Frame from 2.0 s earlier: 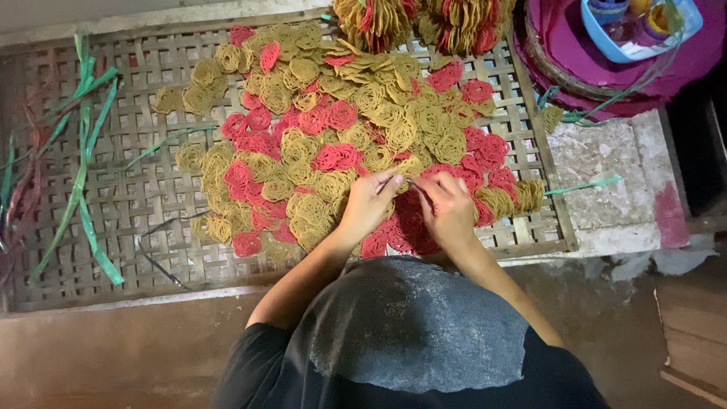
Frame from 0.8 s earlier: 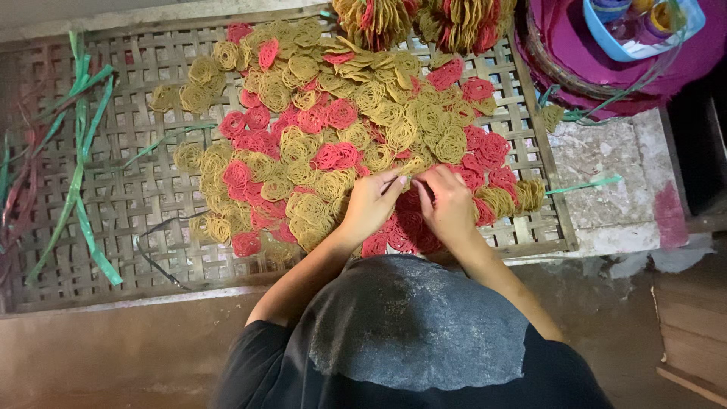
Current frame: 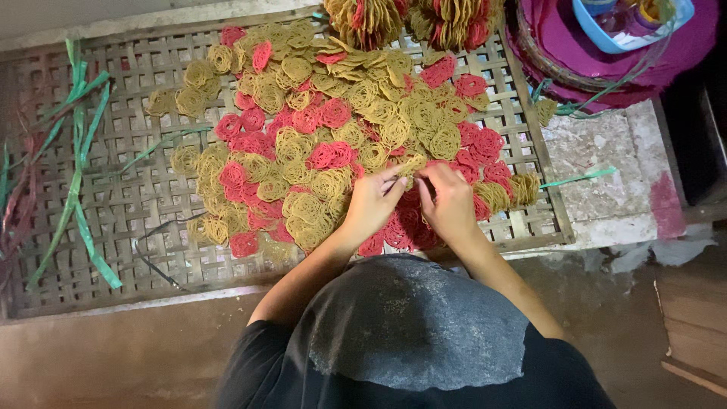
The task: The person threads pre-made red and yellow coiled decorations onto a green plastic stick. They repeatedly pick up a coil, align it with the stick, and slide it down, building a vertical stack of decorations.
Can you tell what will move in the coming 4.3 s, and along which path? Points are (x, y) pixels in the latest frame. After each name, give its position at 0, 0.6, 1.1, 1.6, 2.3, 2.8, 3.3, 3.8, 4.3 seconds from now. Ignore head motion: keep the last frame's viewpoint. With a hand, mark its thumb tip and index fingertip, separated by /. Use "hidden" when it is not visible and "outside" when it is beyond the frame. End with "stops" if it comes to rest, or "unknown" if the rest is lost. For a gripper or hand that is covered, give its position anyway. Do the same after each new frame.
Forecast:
yellow coil: (410, 167) (413, 174) (431, 201) hidden hidden hidden hidden hidden hidden
yellow coil: hidden hidden hidden hidden (384, 168) (393, 177) (425, 186) hidden hidden
yellow coil: hidden hidden hidden hidden hidden hidden hidden (371, 153) (386, 149)
left hand: (406, 179)/(414, 162) (404, 182)/(410, 169) (408, 169)/(409, 165) (377, 192)/(373, 155) (368, 163)/(380, 158) (387, 175)/(398, 164) (409, 177)/(422, 165) (383, 157)/(378, 137) (375, 150)/(382, 139)
right hand: (419, 180)/(421, 175) (420, 180)/(428, 173) (446, 189)/(437, 175) (444, 174)/(440, 170) (403, 178)/(406, 176) (404, 179)/(410, 176) (440, 174)/(439, 160) (431, 177)/(427, 174) (412, 170)/(415, 170)

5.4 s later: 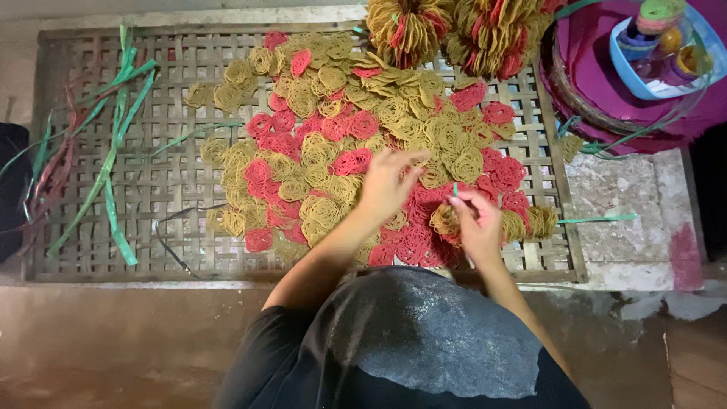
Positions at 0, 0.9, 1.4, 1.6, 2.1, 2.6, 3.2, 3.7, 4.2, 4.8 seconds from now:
yellow coil: hidden hidden hidden (371, 148) (399, 178) (412, 185) (434, 200) hidden hidden hidden
left hand: (414, 170)/(423, 156) (369, 156)/(373, 157) (387, 163)/(383, 157) (376, 154)/(373, 145) (398, 170)/(410, 158) (406, 181)/(426, 175) (432, 182)/(440, 174) (412, 190)/(434, 169) (407, 171)/(413, 157) (419, 186)/(429, 178)
right hand: (453, 200)/(448, 196) (427, 199)/(426, 197) (425, 196)/(425, 196) (426, 194)/(426, 194) (418, 189)/(422, 190) (422, 190)/(426, 190) (445, 191)/(448, 177) (439, 196)/(434, 191) (432, 192)/(433, 192) (433, 192)/(434, 190)

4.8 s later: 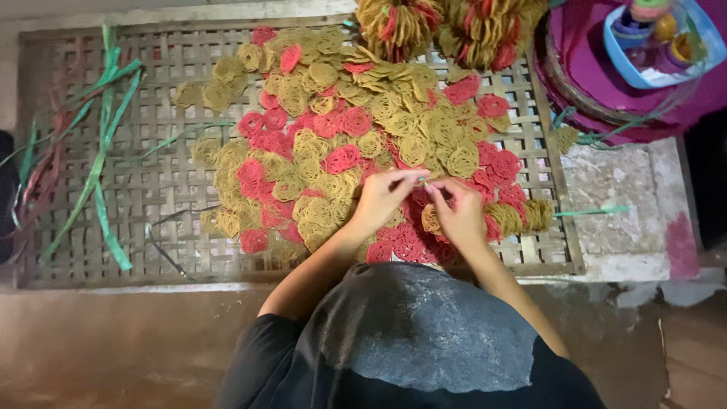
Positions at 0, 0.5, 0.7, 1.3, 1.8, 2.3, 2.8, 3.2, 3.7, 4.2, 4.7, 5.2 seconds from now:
yellow coil: (418, 182) (437, 211) hidden hidden hidden hidden hidden hidden hidden hidden hidden hidden
yellow coil: hidden hidden (386, 98) (403, 147) (408, 164) (411, 168) (413, 171) (417, 178) (421, 184) (435, 208) hidden hidden
yellow coil: hidden hidden hidden hidden hidden hidden hidden hidden hidden hidden (429, 130) (410, 164)
left hand: (414, 181)/(424, 173) (428, 156)/(442, 139) (380, 121)/(404, 90) (387, 147)/(392, 130) (400, 168)/(405, 148) (403, 177)/(409, 157) (410, 177)/(412, 167) (410, 180)/(417, 170) (418, 184)/(422, 176) (442, 172)/(454, 161) (433, 136)/(440, 118) (401, 156)/(414, 144)
right hand: (429, 187)/(429, 185) (446, 189)/(440, 187) (439, 194)/(432, 190) (425, 172)/(426, 172) (423, 172)/(425, 175) (420, 173)/(424, 177) (420, 174)/(427, 176) (423, 181)/(424, 181) (428, 188)/(430, 188) (444, 191)/(439, 184) (446, 189)/(440, 186) (427, 174)/(426, 174)

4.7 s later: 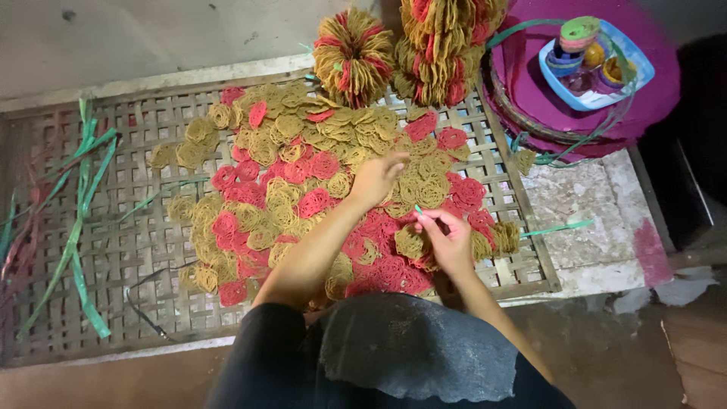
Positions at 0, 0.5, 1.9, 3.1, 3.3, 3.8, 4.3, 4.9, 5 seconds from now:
yellow coil: (400, 162) (385, 196) (396, 200) (401, 222) (406, 232) (419, 236) hidden hidden hidden
red coil: (315, 202) (315, 202) (315, 202) (315, 202) (315, 202) (315, 202) (360, 209) (376, 213) (377, 214)
left hand: (404, 168)/(409, 150) (375, 190)/(387, 178) (389, 207)/(396, 187) (394, 216)/(401, 208) (400, 215)/(405, 209) (328, 202)/(320, 178) (347, 197)/(358, 192) (373, 208)/(381, 196) (374, 213)/(382, 199)
right hand: (422, 217)/(417, 215) (401, 206)/(400, 205) (400, 207)/(399, 214) (412, 222)/(410, 209) (416, 225)/(415, 212) (430, 217)/(426, 212) (397, 218)/(400, 216) (391, 216)/(398, 215) (391, 217)/(398, 216)

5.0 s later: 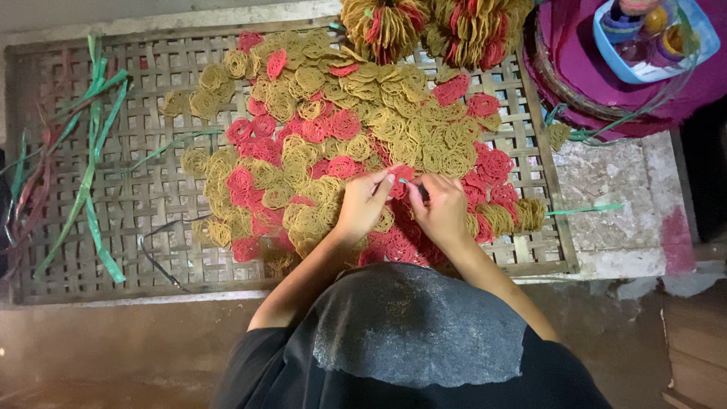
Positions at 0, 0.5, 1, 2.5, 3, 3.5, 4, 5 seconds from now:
green plastic stick with stacked coils: (493, 220) (495, 218) (494, 219) (489, 218) (488, 219) (477, 223) (490, 216) (482, 222)
red coil: (399, 181) (421, 185) (420, 208) hidden hidden hidden hidden hidden
red coil: hidden hidden hidden (404, 187) (413, 199) (427, 204) hidden hidden
left hand: (391, 180)/(400, 167) (416, 187)/(425, 175) (383, 174)/(381, 144) (392, 190)/(408, 173) (403, 188)/(409, 183) (418, 186)/(424, 180) (397, 183)/(406, 181) (318, 155)/(302, 134)
right hand: (409, 186)/(416, 186) (440, 177)/(440, 172) (430, 190)/(427, 185) (411, 190)/(415, 190) (425, 192)/(425, 185) (509, 197)/(506, 185) (411, 212)/(417, 196) (418, 207)/(416, 200)

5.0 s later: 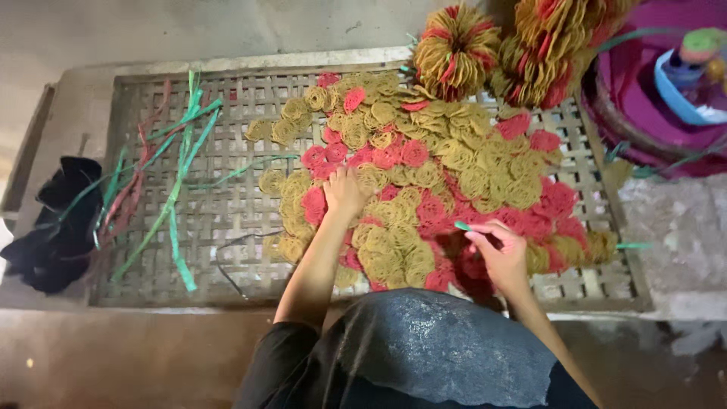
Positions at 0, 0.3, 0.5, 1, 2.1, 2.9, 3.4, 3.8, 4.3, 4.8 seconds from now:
yellow coil: (363, 178) (391, 182) (412, 189) (429, 206) (454, 217) (469, 247) hidden hidden hidden hidden
yellow coil: hidden hidden hidden hidden hidden (356, 171) (414, 196) (430, 201) (435, 204) (439, 210)
left hand: (371, 183)/(357, 163) (382, 174)/(383, 164) (396, 189)/(402, 176) (417, 210)/(426, 195) (448, 213)/(451, 206) (359, 177)/(352, 147) (405, 192)/(412, 183) (421, 201)/(426, 189) (426, 207)/(430, 194) (429, 213)/(436, 199)
right hand: (471, 236)/(469, 229) (461, 222)/(459, 221) (450, 214)/(451, 213) (444, 213)/(450, 214) (462, 214)/(462, 209) (494, 213)/(485, 221) (442, 211)/(446, 212) (442, 209)/(447, 212) (441, 210)/(442, 214) (443, 210)/(448, 212)

